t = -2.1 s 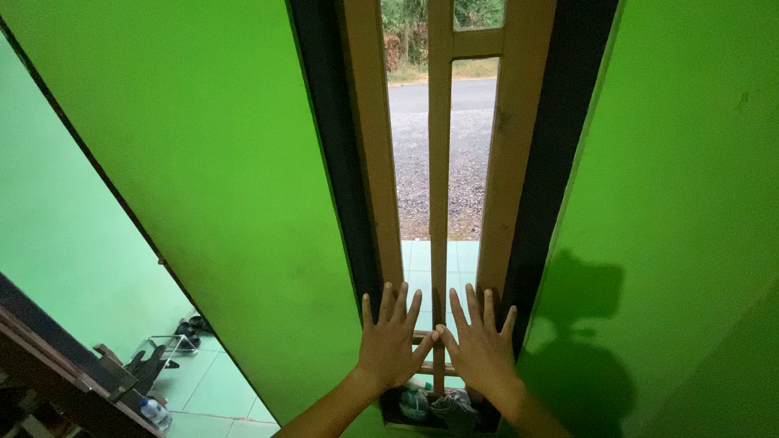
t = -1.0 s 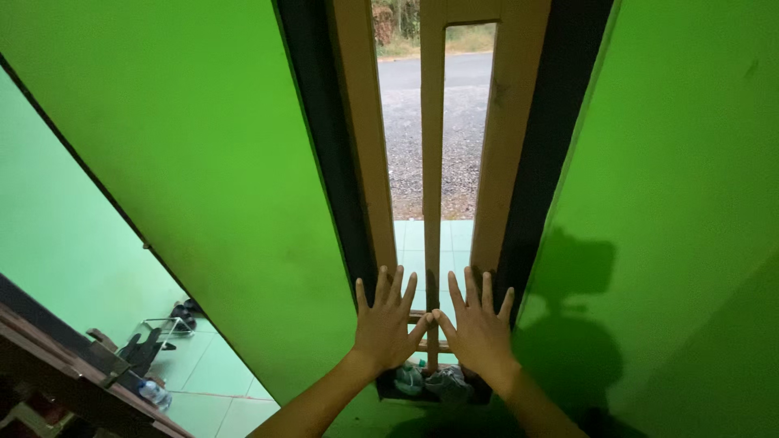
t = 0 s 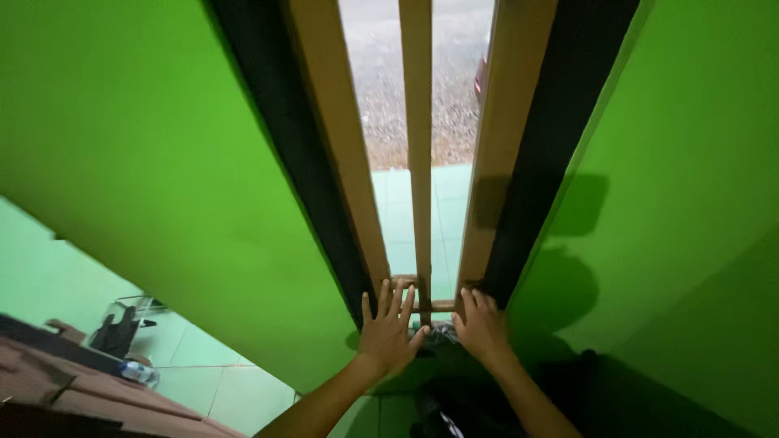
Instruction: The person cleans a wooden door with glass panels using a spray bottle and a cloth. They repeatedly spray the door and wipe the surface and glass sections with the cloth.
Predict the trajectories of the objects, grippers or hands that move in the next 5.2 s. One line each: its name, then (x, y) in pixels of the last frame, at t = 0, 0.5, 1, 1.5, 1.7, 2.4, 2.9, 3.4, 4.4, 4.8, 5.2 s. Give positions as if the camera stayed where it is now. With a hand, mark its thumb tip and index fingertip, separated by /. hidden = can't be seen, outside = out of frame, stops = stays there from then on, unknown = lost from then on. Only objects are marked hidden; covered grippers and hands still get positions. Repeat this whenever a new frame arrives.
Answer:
grey cloth: (443, 332) (443, 332) (444, 318) (443, 296) (444, 281) (435, 258) (425, 271) (428, 302) (430, 263) stops
left hand: (427, 327)/(410, 287) (419, 325)/(407, 281) (412, 329)/(398, 294) (418, 321)/(397, 282) (434, 319)/(416, 273) (422, 301)/(426, 258) (390, 263)/(405, 252) (435, 280)/(439, 270) (388, 244)/(401, 237) (388, 281)/(397, 220) (430, 250)/(432, 233)
right hand: (454, 316)/(466, 289) (442, 342)/(445, 328) (442, 319)/(460, 314) (468, 289)/(467, 281) (468, 273)/(470, 263) (442, 259)/(437, 248) (464, 267)/(457, 257) (446, 276)/(445, 256) (472, 236)/(480, 248) (480, 223)/(460, 232) (477, 215)/(467, 224)

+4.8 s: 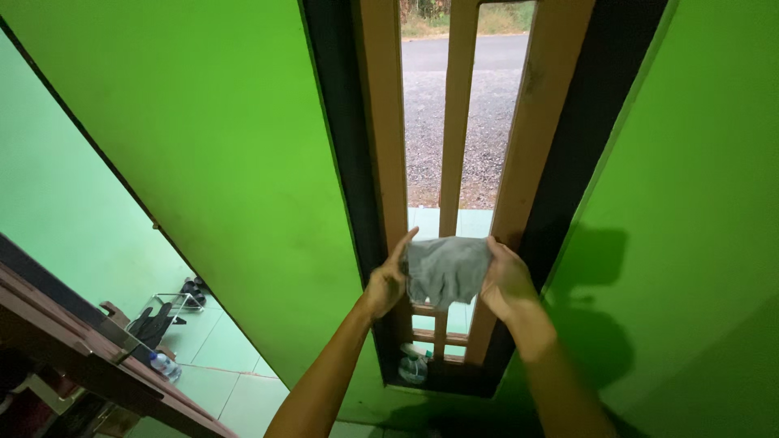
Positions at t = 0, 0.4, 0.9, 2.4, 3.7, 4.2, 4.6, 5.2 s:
grey cloth: (446, 269) (448, 269) (437, 315) (450, 274) (459, 285) (468, 288) (442, 282) (449, 297)
left hand: (405, 275)/(419, 225) (445, 255)/(449, 242) (411, 242)/(439, 258) (433, 261)/(423, 233) (430, 286)/(447, 259) (472, 322)/(457, 269) (443, 273)/(450, 270) (441, 292)/(451, 276)
right hand: (492, 236)/(473, 243) (490, 227)/(480, 233) (475, 264)/(481, 289) (467, 263)/(484, 239) (484, 272)/(478, 253) (491, 258)/(473, 263) (486, 264)/(465, 262) (469, 294)/(458, 281)

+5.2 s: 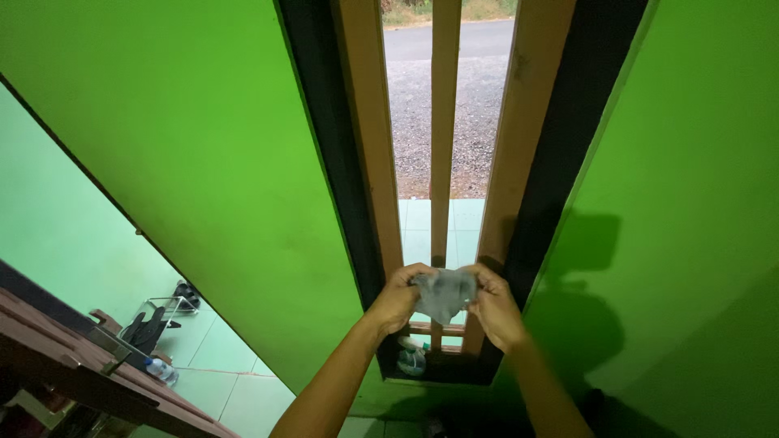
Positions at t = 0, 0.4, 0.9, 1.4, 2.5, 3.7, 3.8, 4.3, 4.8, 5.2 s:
grey cloth: (443, 293) (454, 288) (410, 307) (398, 319) (435, 266) outside (434, 13) outside outside outside
Cling spray bottle: (411, 358) (411, 358) (411, 358) (423, 341) (453, 309) (461, 206) (464, 189) (468, 131) outside outside
left hand: (435, 288)/(444, 272) (436, 279)/(443, 266) (405, 297)/(396, 290) (391, 309)/(394, 308) (437, 282)/(433, 265) (423, 53)/outside (441, 68)/(420, 16) outside outside outside
right hand: (462, 290)/(451, 277) (464, 272)/(458, 269) (445, 314)/(446, 318) (419, 355)/(427, 330) (486, 257)/(477, 247) (507, 82)/(483, 73) (509, 64)/(496, 52) outside/(477, 18) outside outside

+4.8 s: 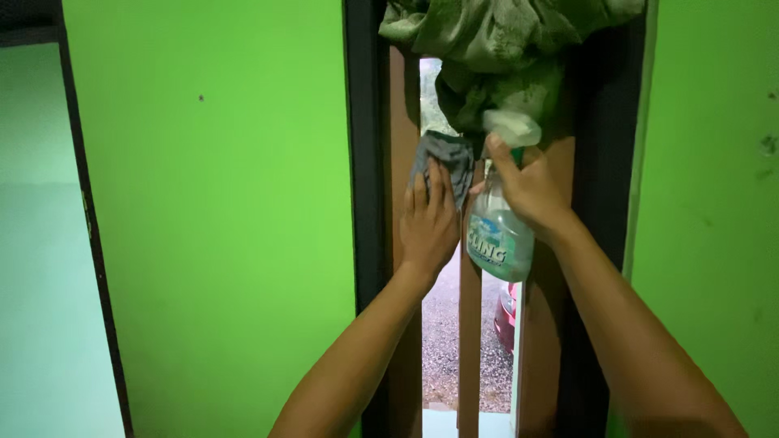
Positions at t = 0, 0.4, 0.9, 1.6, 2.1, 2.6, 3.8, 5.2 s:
grey cloth: (443, 162) (431, 107) (449, 132) (445, 139) (448, 209) (453, 231) (438, 230) (447, 200)
Cling spray bottle: (502, 217) (483, 217) (495, 226) (497, 235) (507, 253) (517, 309) (526, 316) (526, 319)
left hand: (456, 198)/(440, 163) (466, 144)/(450, 146) (463, 165)/(450, 153) (456, 167)/(449, 147) (452, 245)/(443, 212) (464, 261)/(448, 224) (451, 259)/(442, 225) (462, 231)/(454, 197)
right hand: (493, 138)/(485, 142) (500, 132)/(495, 125) (511, 130)/(490, 164) (508, 137)/(488, 172) (508, 154)/(490, 181) (523, 222)/(506, 235) (511, 247)/(508, 236) (516, 237)/(499, 238)

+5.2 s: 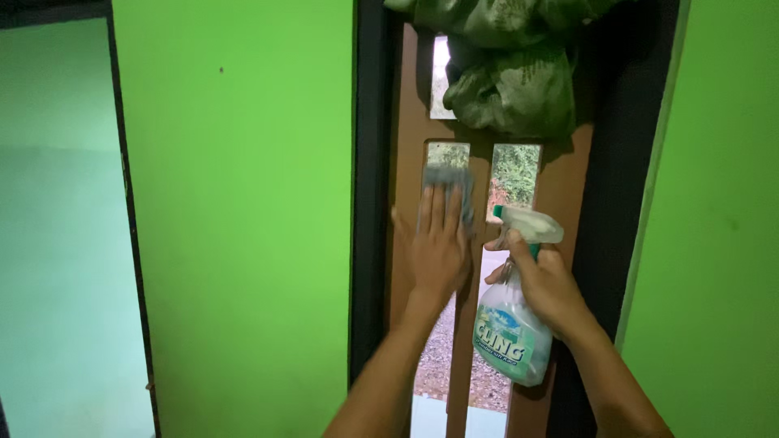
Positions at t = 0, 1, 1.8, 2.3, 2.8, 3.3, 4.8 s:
grey cloth: (448, 192) (448, 167) (441, 246) (441, 185) (450, 166) (452, 183) (450, 250)
left hand: (461, 224)/(455, 189) (458, 203)/(453, 166) (457, 275)/(448, 241) (452, 220)/(443, 184) (457, 202)/(453, 166) (457, 221)/(453, 184) (462, 276)/(456, 234)
right hand: (514, 234)/(498, 234) (513, 238)/(505, 236) (511, 242)/(502, 243) stops

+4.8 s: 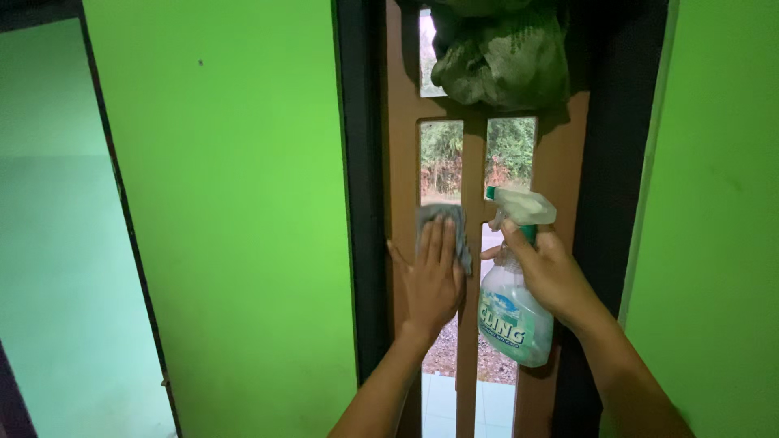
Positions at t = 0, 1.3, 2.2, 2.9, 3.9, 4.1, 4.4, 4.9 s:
grey cloth: (443, 230) (435, 235) (440, 154) (440, 214) (439, 143) (434, 219) (440, 163) (436, 226)
left hand: (456, 255)/(448, 213) (448, 261)/(440, 221) (452, 196)/(447, 153) (453, 245)/(447, 203) (450, 176)/(445, 132) (448, 249)/(441, 208) (453, 199)/(447, 156) (449, 258)/(442, 217)
right hand: (507, 223)/(498, 216) (505, 235)/(502, 243) (506, 229)/(503, 233) (508, 228)/(498, 227) (506, 223)/(498, 230) (509, 221)/(505, 217) (514, 218)/(502, 221) (523, 218)/(505, 219)

